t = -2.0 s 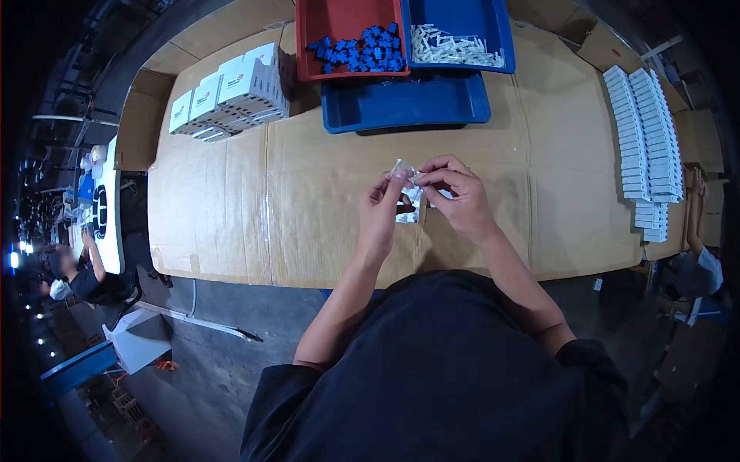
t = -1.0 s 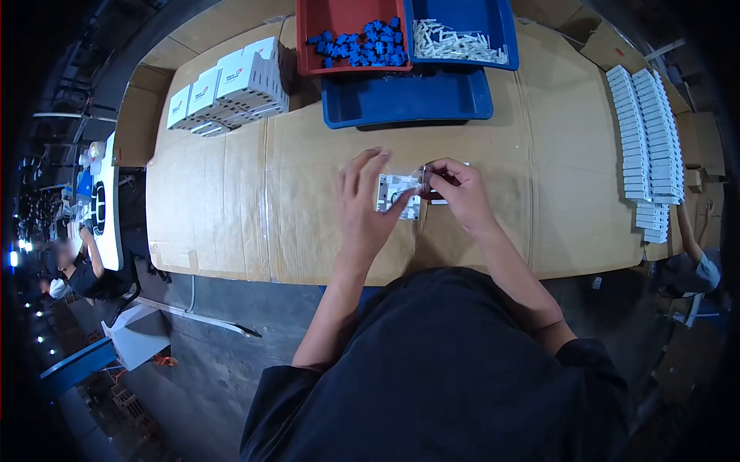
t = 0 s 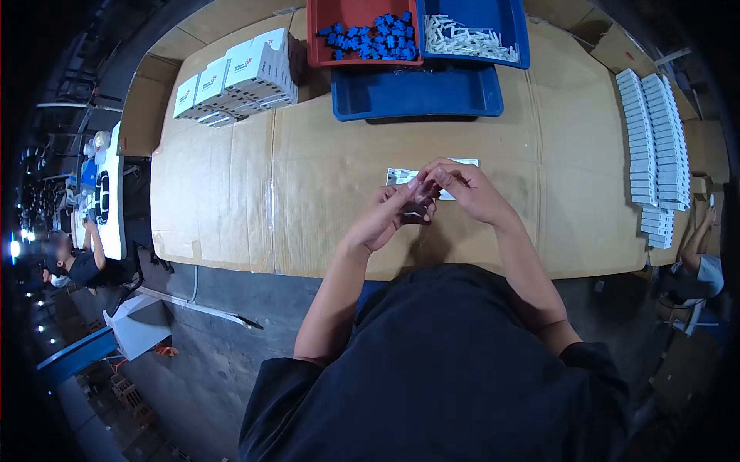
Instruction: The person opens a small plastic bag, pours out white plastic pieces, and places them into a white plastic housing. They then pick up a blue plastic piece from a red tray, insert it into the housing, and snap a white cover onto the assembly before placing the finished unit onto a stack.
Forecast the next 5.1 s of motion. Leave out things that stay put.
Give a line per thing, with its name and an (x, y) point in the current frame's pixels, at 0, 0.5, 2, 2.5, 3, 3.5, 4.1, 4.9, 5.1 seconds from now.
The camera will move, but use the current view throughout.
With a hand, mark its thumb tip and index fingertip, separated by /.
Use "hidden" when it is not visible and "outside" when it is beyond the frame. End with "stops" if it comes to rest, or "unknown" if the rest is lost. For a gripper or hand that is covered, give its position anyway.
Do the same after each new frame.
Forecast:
small clear plastic bag: (421, 199) (425, 208) (425, 228) (422, 228) (418, 212) (415, 196) stops
small white plastic peg: hidden hidden hidden hidden (508, 55) (419, 175) hidden hidden hidden
left hand: (411, 181)/(429, 195) (419, 187)/(435, 203) (422, 206)/(445, 220) (416, 201)/(442, 218) (405, 187)/(437, 204) (396, 172)/(426, 184) (399, 176)/(428, 189) stops
right hand: (435, 172)/(421, 183) (431, 169)/(408, 181) (478, 53)/(473, 49) (473, 46)/(470, 40) (498, 33)/(491, 29) (435, 172)/(432, 167) (422, 185)/(416, 186) (410, 195)/(410, 196) (412, 190)/(409, 194)

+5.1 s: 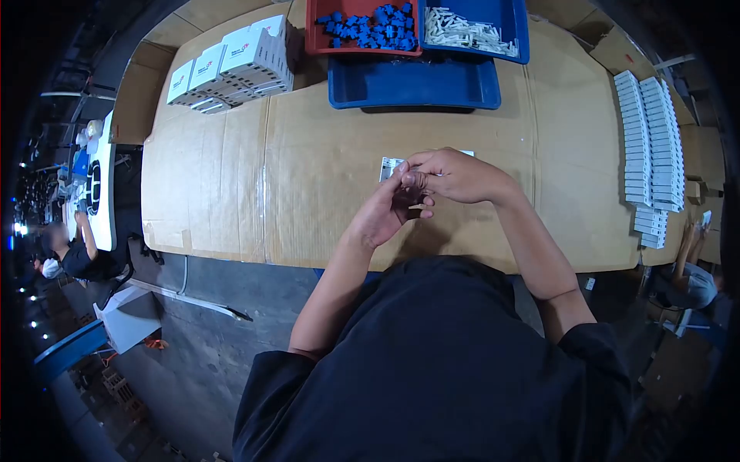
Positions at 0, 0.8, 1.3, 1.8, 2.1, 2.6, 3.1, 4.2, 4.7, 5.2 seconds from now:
small white plastic peg: hidden hidden hidden (492, 22) (473, 70) (428, 168) hidden hidden hidden hidden
left hand: (399, 163)/(422, 177) (401, 179)/(430, 184) (399, 181)/(433, 191) (398, 181)/(430, 190) (391, 174)/(426, 175) (399, 173)/(427, 176) (406, 179)/(431, 184) (403, 178)/(432, 183) (399, 183)/(430, 187) (396, 180)/(427, 184)
right hand: (408, 179)/(404, 183) (487, 54)/(482, 50) (490, 47)/(486, 43) (494, 20)/(493, 16) (481, 68)/(478, 63) (435, 168)/(428, 159) (431, 191)/(428, 188) (443, 109)/(441, 111) (475, 44)/(473, 41) (477, 43)/(478, 41)

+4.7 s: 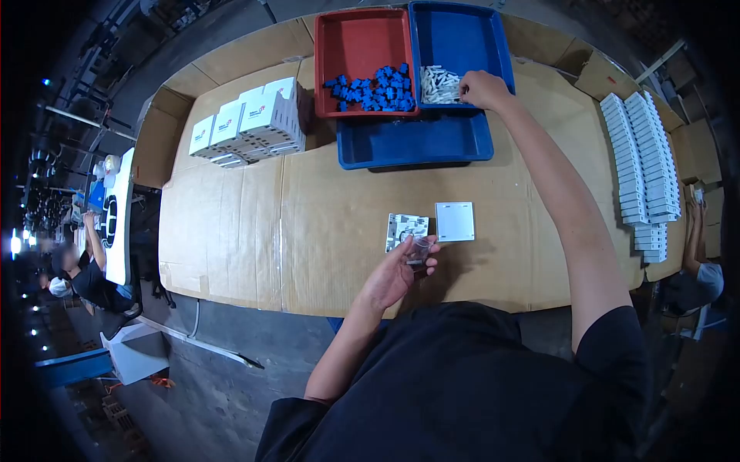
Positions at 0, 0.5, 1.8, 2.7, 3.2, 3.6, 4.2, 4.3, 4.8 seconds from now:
small white plastic peg: hidden hidden hidden hidden hidden hidden hidden (485, 89) (444, 202)
right hand: (466, 99)/(465, 96) (467, 97)/(468, 95) (441, 235)/(434, 230) (417, 231)/(417, 242) (434, 199)/(429, 204) (476, 97)/(478, 94) (482, 98)/(487, 92) (486, 92)/(490, 88) (455, 196)/(451, 195)

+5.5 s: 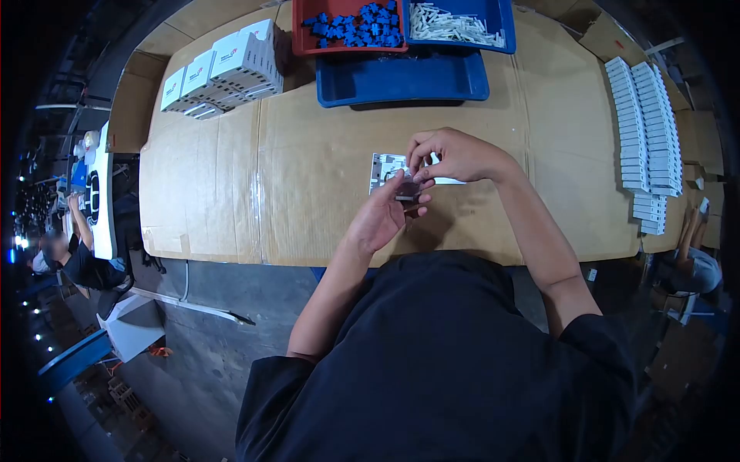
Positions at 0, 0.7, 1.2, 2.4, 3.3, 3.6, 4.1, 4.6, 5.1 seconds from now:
small clear plastic bag: (408, 188) (406, 193) (408, 194) (409, 190) (402, 172) (403, 172) (406, 178) stops
small white plastic peg: hidden hidden hidden hidden (459, 61) (422, 143) hidden hidden hidden
left hand: (395, 171)/(419, 174) (390, 170)/(414, 172) (400, 173)/(420, 172) (394, 174)/(422, 180) (376, 155)/(414, 153) (379, 154)/(414, 154) (387, 160)/(412, 159) (390, 165)/(413, 166) (393, 166)/(419, 169)
right hand: (419, 177)/(418, 176) (400, 184)/(403, 192) (405, 193)/(422, 199) (481, 36)/(480, 32) (470, 71)/(463, 69) (440, 143)/(431, 137) (419, 165)/(409, 160) (418, 176)/(415, 173) (416, 164)/(415, 159)

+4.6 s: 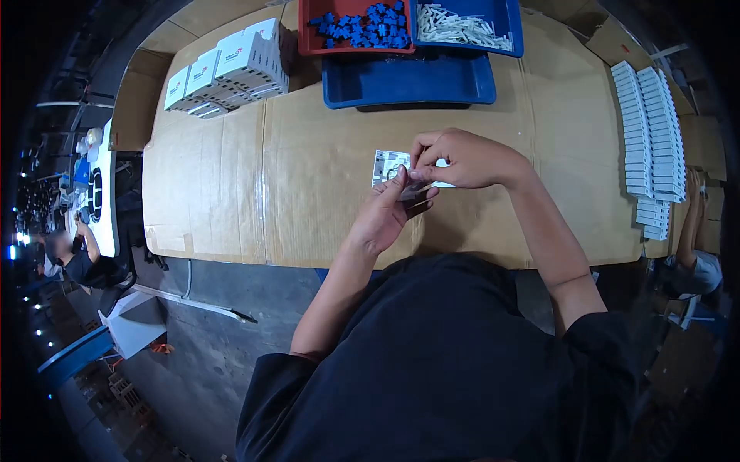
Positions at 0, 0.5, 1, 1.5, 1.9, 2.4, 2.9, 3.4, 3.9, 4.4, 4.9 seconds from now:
small clear plastic bag: (412, 187) (414, 183) (405, 178) (406, 174) (404, 176) (402, 177) (404, 179) (401, 176) (416, 171) (412, 175) (406, 168)
left hand: (397, 169)/(420, 170) (400, 170)/(426, 173) (395, 167)/(397, 161) (391, 163)/(392, 159) (390, 164)/(390, 161) (393, 165)/(391, 158) (396, 165)/(397, 163) (385, 162)/(396, 164) (396, 171)/(403, 166) (395, 173)/(396, 170) (399, 179)/(396, 165)
right hand: (425, 181)/(422, 178) (424, 169)/(422, 163) (414, 162)/(411, 143) (415, 155)/(409, 152) (411, 157)/(406, 152) (406, 160)/(401, 156) (407, 160)/(402, 158) (413, 161)/(407, 161) (436, 170)/(425, 154) (423, 178)/(414, 158) (419, 172)/(414, 152)

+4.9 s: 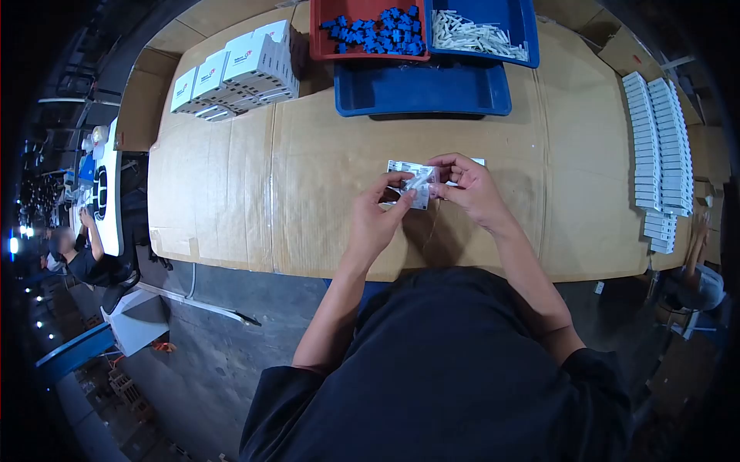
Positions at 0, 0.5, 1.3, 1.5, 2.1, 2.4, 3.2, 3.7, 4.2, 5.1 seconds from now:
small clear plastic bag: (421, 181) (409, 173) (409, 185) (409, 186) (405, 196) stops
small blue plastic piece: hidden hidden hidden hidden hidden hidden hidden (315, 1) (414, 15) (398, 176)
left hand: (413, 192)/(410, 178) (396, 178)/(395, 169) (393, 189)/(395, 182) (394, 197)/(397, 185) (391, 219)/(393, 196) (397, 225)/(394, 196) (407, 217)/(379, 172) (406, 219)/(380, 174) (411, 219)/(386, 176) (408, 218)/(380, 173)
right hand: (433, 186)/(429, 165) (426, 176)/(420, 166) (425, 199)/(425, 190) (424, 198)/(426, 192) (422, 207)/(416, 198) (426, 207)/(416, 200) (328, 26)/(329, 19) (325, 5)/outside (424, 26)/(415, 0) (397, 187)/(399, 169)

